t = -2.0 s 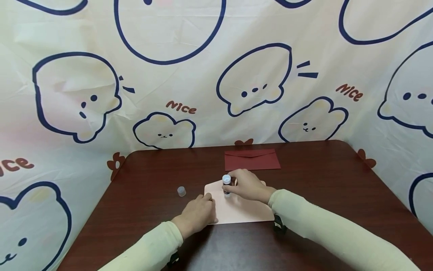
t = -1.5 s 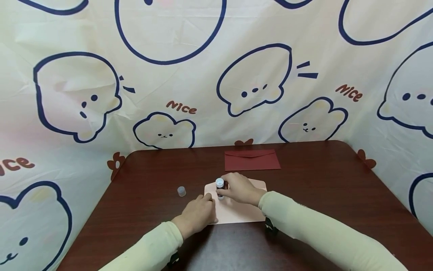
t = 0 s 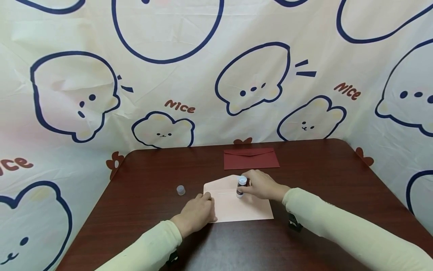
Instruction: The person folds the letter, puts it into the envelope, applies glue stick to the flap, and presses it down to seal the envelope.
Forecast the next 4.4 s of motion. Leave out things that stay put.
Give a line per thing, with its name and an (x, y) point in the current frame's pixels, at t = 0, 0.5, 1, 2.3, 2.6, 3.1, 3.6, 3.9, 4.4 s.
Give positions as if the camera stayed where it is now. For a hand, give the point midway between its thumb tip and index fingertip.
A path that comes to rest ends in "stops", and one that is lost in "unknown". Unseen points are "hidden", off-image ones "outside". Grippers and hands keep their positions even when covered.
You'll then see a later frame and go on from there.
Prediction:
blue and white glue stick: (242, 187) (251, 186) (254, 184) (254, 182) (252, 182) (246, 183) (239, 180) stops
left hand: (209, 215) (208, 216) (208, 215) (210, 209) (222, 199) (237, 182) (232, 175) stops
right hand: (235, 188) (244, 188) (247, 187) (254, 181) (249, 181) (244, 183) (241, 192) (243, 197) (242, 196)

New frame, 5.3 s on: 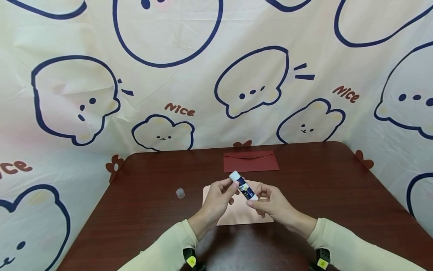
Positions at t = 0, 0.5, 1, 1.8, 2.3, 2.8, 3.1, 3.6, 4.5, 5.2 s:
blue and white glue stick: (244, 187) (244, 188) (247, 188) (250, 188) (250, 189) (251, 189) (251, 188) (250, 187) (244, 196) (245, 199)
small translucent glue cap: (180, 193) (180, 193) (180, 193) (180, 192) (180, 192) (185, 189) (198, 186) (210, 185) (222, 193) (225, 198)
left hand: (237, 180) (237, 185) (216, 186) (184, 183) (181, 192) (184, 189) (197, 186) (208, 183) (220, 190) (223, 197)

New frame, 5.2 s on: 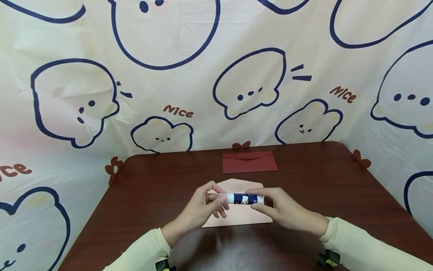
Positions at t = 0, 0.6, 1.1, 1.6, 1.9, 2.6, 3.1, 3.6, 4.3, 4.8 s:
blue and white glue stick: (244, 199) (244, 202) (241, 203) (243, 203) (244, 204) (246, 204) (248, 200) (257, 197) (269, 191) (280, 185)
small translucent glue cap: (224, 198) (225, 202) (225, 202) (227, 202) (228, 203) (231, 202) (236, 198) (246, 193) (259, 183) (271, 176)
left hand: (222, 197) (223, 201) (223, 202) (225, 202) (226, 203) (229, 200) (230, 196) (229, 201) (230, 205) (231, 209)
right hand: (242, 201) (240, 205) (238, 206) (239, 207) (240, 207) (241, 205) (245, 204) (255, 202) (265, 196) (277, 190)

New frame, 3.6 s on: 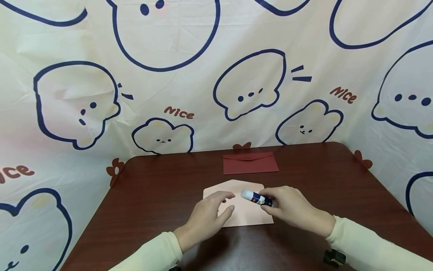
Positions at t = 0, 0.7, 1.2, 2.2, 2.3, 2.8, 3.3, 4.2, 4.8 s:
blue and white glue stick: (257, 198) (269, 192) (280, 186) (302, 182) (303, 182) (311, 182) (315, 181) stops
small translucent glue cap: (246, 194) (260, 184) (272, 177) (294, 173) (296, 173) (303, 173) (309, 172) stops
left hand: (229, 202) (230, 206) (231, 210) (235, 216) (235, 217) (237, 221) stops
right hand: (255, 203) (266, 197) (277, 191) (298, 186) (300, 186) (307, 186) (313, 185) (314, 186) (315, 181)

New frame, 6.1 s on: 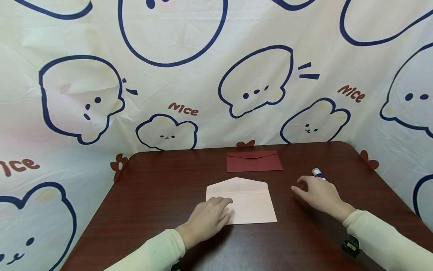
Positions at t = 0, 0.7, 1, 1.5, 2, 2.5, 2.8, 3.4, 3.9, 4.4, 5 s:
left hand: (226, 208) (218, 200) (214, 197) (210, 192) (209, 191) (212, 191) (214, 190) (217, 196) (218, 198) (224, 203) (248, 207)
right hand: (291, 187) (278, 193) (274, 195) (266, 191) (261, 189) (255, 188) (254, 188) (249, 195) stops

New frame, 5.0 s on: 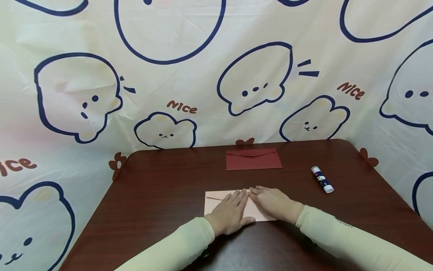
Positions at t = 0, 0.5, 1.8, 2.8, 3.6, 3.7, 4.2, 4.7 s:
left hand: (247, 206) (237, 207) (216, 210) unknown
right hand: (249, 197) (248, 198) (217, 214) (256, 204) (255, 200) (255, 200) (255, 214) (256, 225)

